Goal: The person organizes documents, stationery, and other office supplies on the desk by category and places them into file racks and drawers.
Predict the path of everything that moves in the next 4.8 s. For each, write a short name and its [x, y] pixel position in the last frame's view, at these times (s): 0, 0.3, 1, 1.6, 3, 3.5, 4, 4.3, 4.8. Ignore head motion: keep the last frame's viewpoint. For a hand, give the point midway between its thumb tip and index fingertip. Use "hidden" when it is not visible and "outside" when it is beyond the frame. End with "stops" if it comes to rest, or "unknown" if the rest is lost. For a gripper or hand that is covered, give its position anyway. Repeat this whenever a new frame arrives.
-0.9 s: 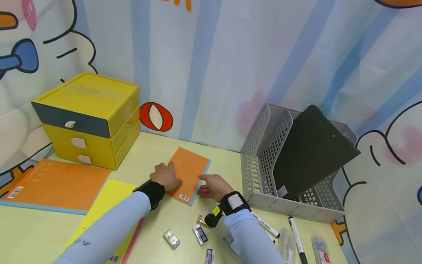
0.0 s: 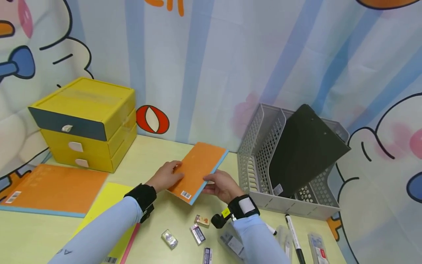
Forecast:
orange notebook with blue spine: [197, 172] [218, 154] [293, 130] [266, 152] [258, 152] [266, 150] [266, 151] [267, 145] [266, 152]
yellow notebook with pink spine: [105, 205] [105, 205] [105, 205] [105, 205] [105, 205] [105, 205] [105, 205] [112, 224] [147, 197]
left hand: [184, 165] [184, 164] [173, 162] [171, 163] [146, 171] [146, 172] [143, 180] [139, 189] [153, 170]
right hand: [204, 170] [223, 159] [280, 147] [260, 166] [255, 158] [264, 160] [272, 159] [257, 151] [205, 173]

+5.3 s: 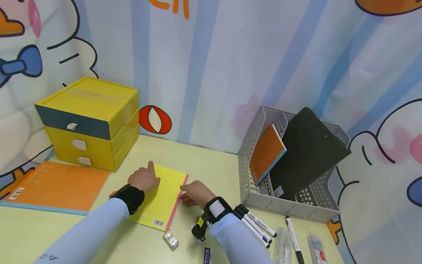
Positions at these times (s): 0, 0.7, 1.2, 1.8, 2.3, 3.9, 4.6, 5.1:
yellow notebook with pink spine: [158, 197] [162, 195] [166, 192] [207, 163] [276, 153] [266, 153] stops
orange notebook with blue spine: [56, 187] [56, 187] [56, 187] [56, 187] [56, 187] [56, 187] [96, 189] [124, 191]
left hand: [158, 169] [161, 168] [166, 162] [170, 164] [168, 163] [165, 169] unknown
right hand: [184, 186] [189, 177] [185, 174] [223, 153] [286, 145] [265, 163] [234, 159] [218, 171]

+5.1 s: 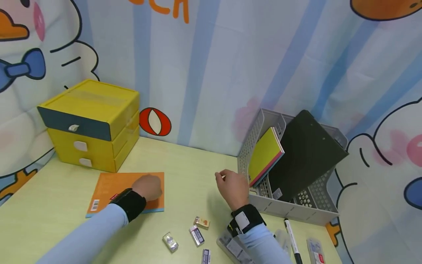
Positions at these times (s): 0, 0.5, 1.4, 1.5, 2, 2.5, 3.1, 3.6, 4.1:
orange notebook with blue spine: [124, 191] [148, 191] [159, 181] [165, 176] [193, 167] [251, 137] [291, 134] [264, 153] [264, 154]
left hand: [162, 186] [153, 176] [158, 160] [162, 155] [180, 153] [173, 161] [169, 161] [169, 164] [170, 165]
right hand: [217, 172] [215, 180] [206, 179] [207, 176] [211, 164] [259, 143] [290, 143] [262, 159] [262, 168]

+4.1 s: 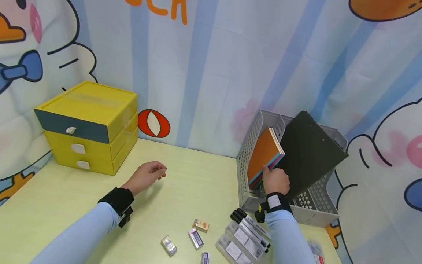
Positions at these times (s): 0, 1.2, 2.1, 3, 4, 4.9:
dark blue drawer: [72, 128] [72, 128] [64, 133] hidden [56, 138] [56, 138]
eraser in pale wrapper: [169, 246] [169, 246] [169, 246] [169, 246] [168, 242] [174, 224]
left hand: [168, 166] [103, 143] [68, 141] unknown
right hand: [261, 169] [235, 188] [217, 203] [211, 205] [174, 242] [178, 219]

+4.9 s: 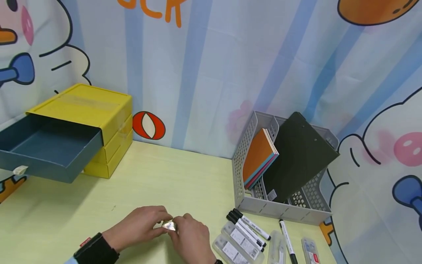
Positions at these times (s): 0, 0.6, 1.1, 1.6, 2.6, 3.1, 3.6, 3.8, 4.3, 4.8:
eraser in pale wrapper: [169, 225] [140, 173] [80, 133] [75, 144] hidden hidden hidden hidden hidden hidden
white eraser with dark purple sleeve: [192, 239] [192, 239] [192, 239] [192, 239] [190, 236] [187, 237] [181, 234] [181, 234] [170, 207] [123, 151]
left hand: [172, 220] [144, 174] [85, 139] [78, 152] [123, 141] [170, 199] [179, 228] [178, 228] [169, 204] [125, 154]
right hand: [174, 220] [194, 212] [203, 211] [198, 224] [196, 236] [196, 234] [186, 229] [185, 228] [190, 224] [195, 221]

